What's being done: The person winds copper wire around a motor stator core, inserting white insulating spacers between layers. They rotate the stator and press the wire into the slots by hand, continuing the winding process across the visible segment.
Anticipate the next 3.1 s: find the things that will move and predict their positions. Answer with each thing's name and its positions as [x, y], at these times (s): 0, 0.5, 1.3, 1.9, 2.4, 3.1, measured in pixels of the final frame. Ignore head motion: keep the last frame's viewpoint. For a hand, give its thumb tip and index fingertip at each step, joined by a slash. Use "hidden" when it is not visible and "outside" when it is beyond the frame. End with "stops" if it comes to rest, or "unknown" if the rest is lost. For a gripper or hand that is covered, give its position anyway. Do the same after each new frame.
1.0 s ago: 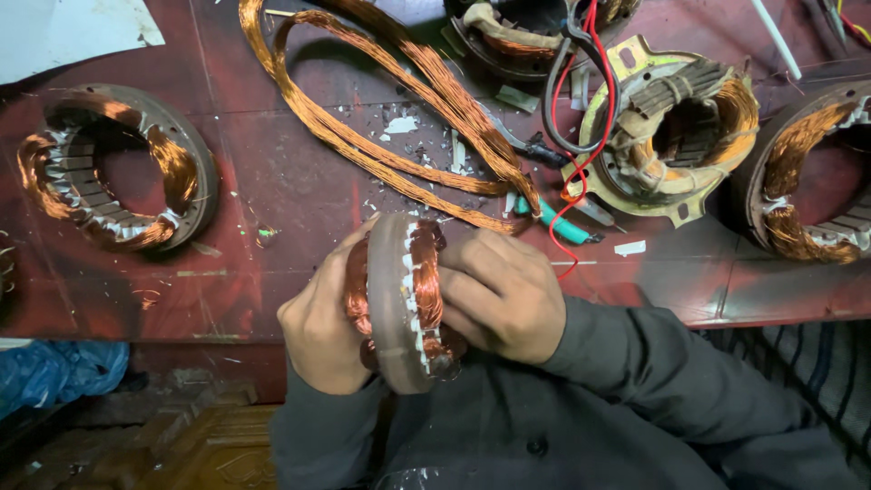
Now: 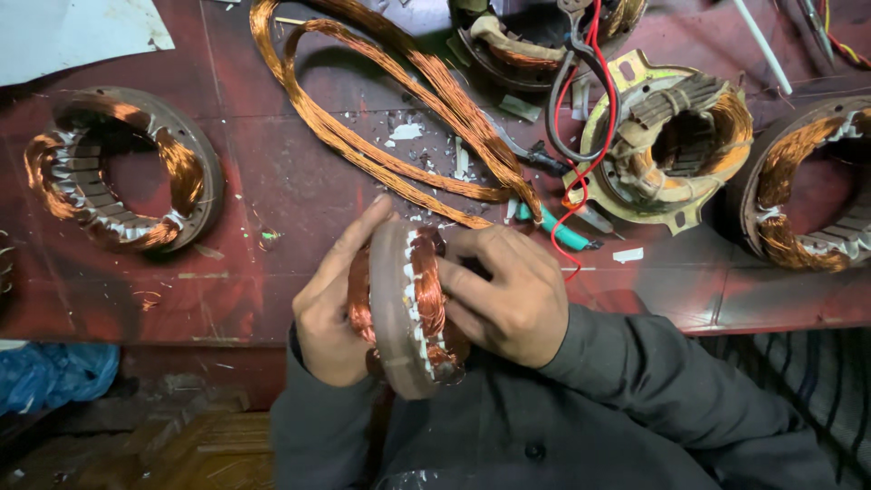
left hand: [409, 277]/[395, 238] [405, 277]/[380, 226] [410, 273]/[380, 218] [410, 277]/[391, 236] [409, 280]/[387, 230] [409, 344]/[352, 286]
right hand: [449, 297]/[440, 265] [453, 296]/[452, 274] [446, 277]/[444, 249] [448, 262]/[452, 241] [442, 260]/[447, 241] [455, 329]/[447, 243]

